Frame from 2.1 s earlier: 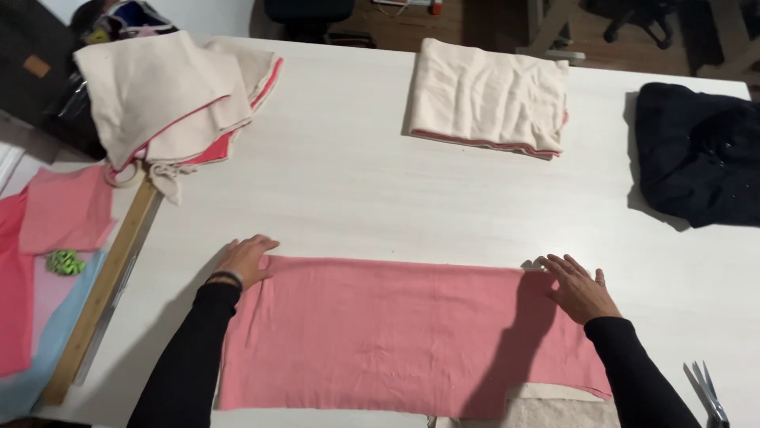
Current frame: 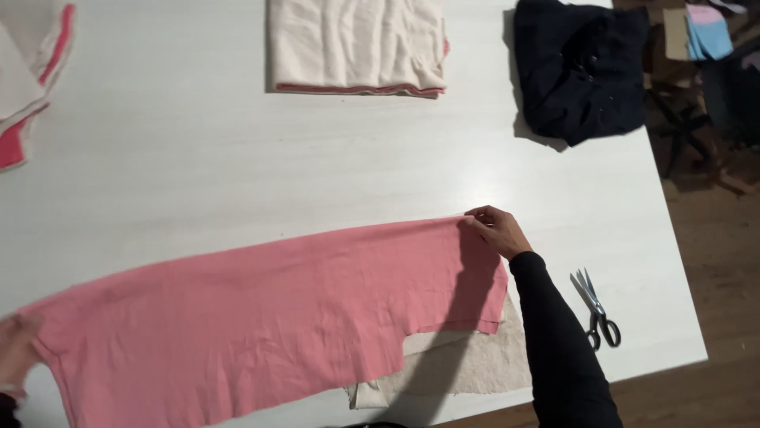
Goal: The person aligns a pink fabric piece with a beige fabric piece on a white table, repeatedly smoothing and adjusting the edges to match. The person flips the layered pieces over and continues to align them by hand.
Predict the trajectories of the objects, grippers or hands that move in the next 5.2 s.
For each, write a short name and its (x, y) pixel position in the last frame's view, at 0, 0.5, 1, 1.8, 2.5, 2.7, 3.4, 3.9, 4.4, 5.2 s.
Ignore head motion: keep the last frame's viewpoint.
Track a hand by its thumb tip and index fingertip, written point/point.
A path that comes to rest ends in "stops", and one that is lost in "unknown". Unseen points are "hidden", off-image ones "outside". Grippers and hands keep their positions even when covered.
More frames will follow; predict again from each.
pink fabric garment piece: (273, 323) (284, 332) (358, 307) (414, 287) (429, 292) (430, 294) (441, 291) (430, 290) stops
right hand: (467, 221)/(470, 216) (496, 263)/(499, 249) (516, 270)/(527, 264) (507, 308)/(513, 302) (502, 313)/(516, 296) (504, 312)/(516, 296) (515, 313)/(529, 302) (514, 321)/(529, 322) (517, 329)/(529, 333) (523, 332)/(530, 336)

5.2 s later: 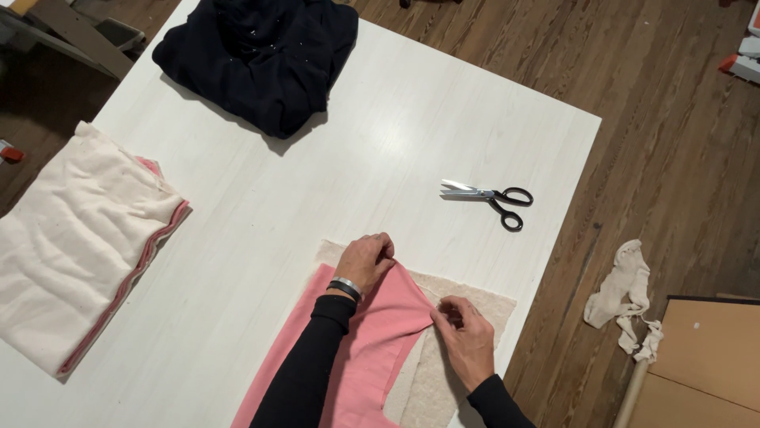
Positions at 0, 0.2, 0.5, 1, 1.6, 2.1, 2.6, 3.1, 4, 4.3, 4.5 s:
pink fabric garment piece: (335, 392) (335, 396) outside outside outside outside outside outside outside outside outside
left hand: (393, 258)/(386, 253) (392, 258)/(386, 252) (381, 281)/(379, 272) (396, 426)/(378, 418) outside outside outside outside outside outside outside
right hand: (434, 312)/(444, 304) (434, 311)/(443, 303) (430, 318)/(433, 308) (414, 309)/(390, 287) (419, 307)/(394, 286) (422, 395)/(413, 382) outside outside (402, 382)/(391, 356) (366, 372)/(340, 338) (368, 377)/(339, 338)

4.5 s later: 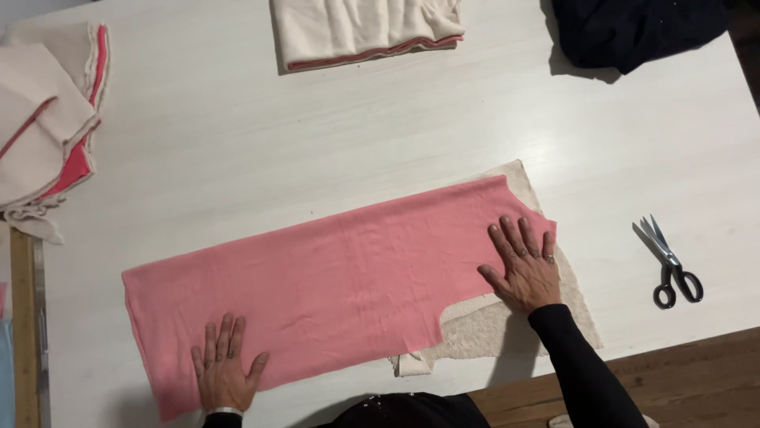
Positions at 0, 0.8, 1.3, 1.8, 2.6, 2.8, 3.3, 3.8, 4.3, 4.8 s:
pink fabric garment piece: (332, 291) (346, 274) (338, 267) (344, 257) (351, 258) (351, 257) (358, 264) (356, 241) (330, 247) (294, 260)
left hand: (266, 353)/(238, 318) (307, 281)/(281, 250) (217, 308)/(189, 288) (204, 263)/(185, 241) (208, 260)/(184, 239) (275, 251)/(258, 219) (203, 279)/(180, 253) (172, 301)/(157, 312) (164, 301)/(158, 305) (199, 263)/(181, 235)
right hand: (480, 268)/(495, 225) (421, 234)/(428, 191) (527, 162)/(527, 141) (517, 151)/(511, 144) (519, 161)/(512, 147) (468, 196)/(465, 173) (433, 228)/(435, 190) (335, 294)/(325, 253) (337, 287)/(329, 245) (233, 286)/(225, 245)

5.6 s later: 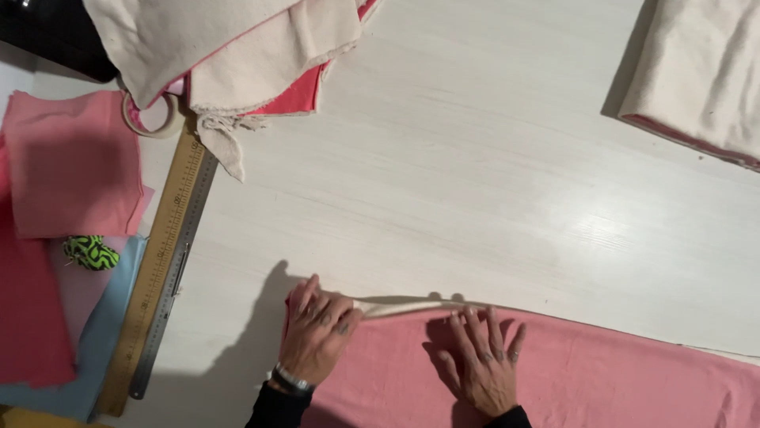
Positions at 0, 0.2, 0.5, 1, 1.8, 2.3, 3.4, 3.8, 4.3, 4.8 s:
pink fabric garment piece: (528, 380) (528, 366) (513, 367) (528, 380) (520, 383) (512, 424) (529, 405) (546, 407) (536, 411) (540, 423)
left hand: (352, 318)/(355, 310) (346, 320)/(358, 311) (343, 323)/(354, 314) (338, 374)/(334, 364) (317, 322)/(308, 298) (234, 413)/(249, 390) (254, 326)/(255, 324) (292, 298)/(290, 292) (293, 297)/(284, 291) (533, 349)/(543, 334)
right hand: (441, 353)/(456, 314) (474, 333)/(478, 305) (504, 321)/(505, 292) (599, 321)/(592, 304) outside/(476, 408) (719, 359)/(739, 328) outside outside outside (575, 424)/(583, 392)

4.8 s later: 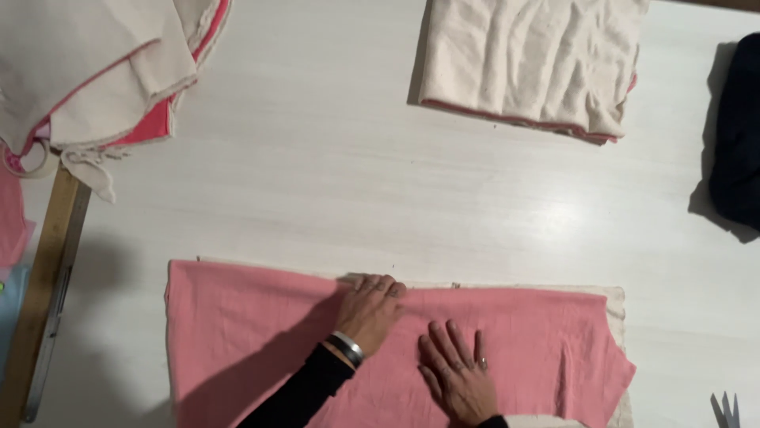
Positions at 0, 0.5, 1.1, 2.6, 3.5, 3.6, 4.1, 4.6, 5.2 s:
left hand: (389, 299)/(398, 285) (408, 299)/(410, 285) (416, 310)/(407, 300) (401, 306)/(391, 302) (401, 303)/(390, 300) (400, 306)/(390, 304) (405, 307)/(395, 303) (403, 299)/(392, 296) (405, 293)/(391, 295)
right hand: (428, 364)/(430, 332) (425, 367)/(431, 333) (497, 314)/(490, 295) (589, 313)/(580, 315) (606, 295)/(606, 304) (606, 293)/(607, 302) (605, 290)/(610, 299) (599, 294)/(609, 302) (520, 309)/(528, 283)

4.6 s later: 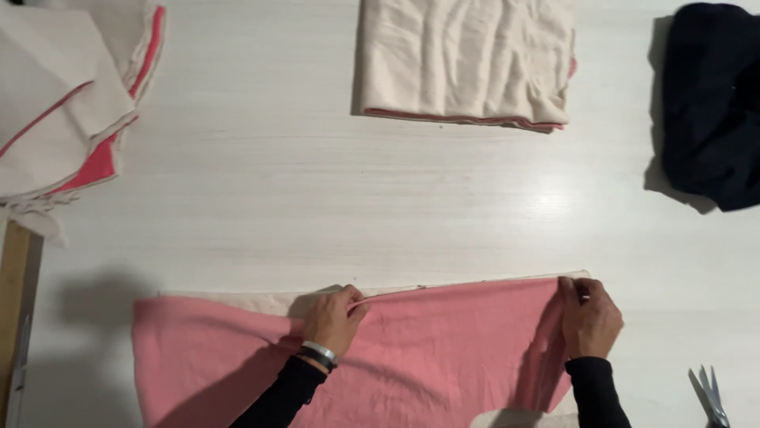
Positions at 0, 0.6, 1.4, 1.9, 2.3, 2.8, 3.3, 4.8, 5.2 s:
pink fabric garment piece: (356, 369) (364, 366) (367, 371) (348, 366) (364, 357) (337, 345) (330, 347) (333, 349) (332, 364)
left hand: (366, 300)/(356, 298) (367, 294)/(355, 297) (242, 331)/(231, 318) (235, 299)/(218, 298) (229, 309)/(218, 298) (165, 298)/(157, 291) (158, 289)/(150, 287) (165, 282)/(146, 279) (223, 365)/(206, 317)
right hand: (564, 276)/(577, 284) (480, 300)/(486, 274) (393, 340)/(410, 287) (381, 344)/(402, 289) (287, 358)/(295, 294) (294, 359)/(299, 292) (298, 360)/(303, 293) stops

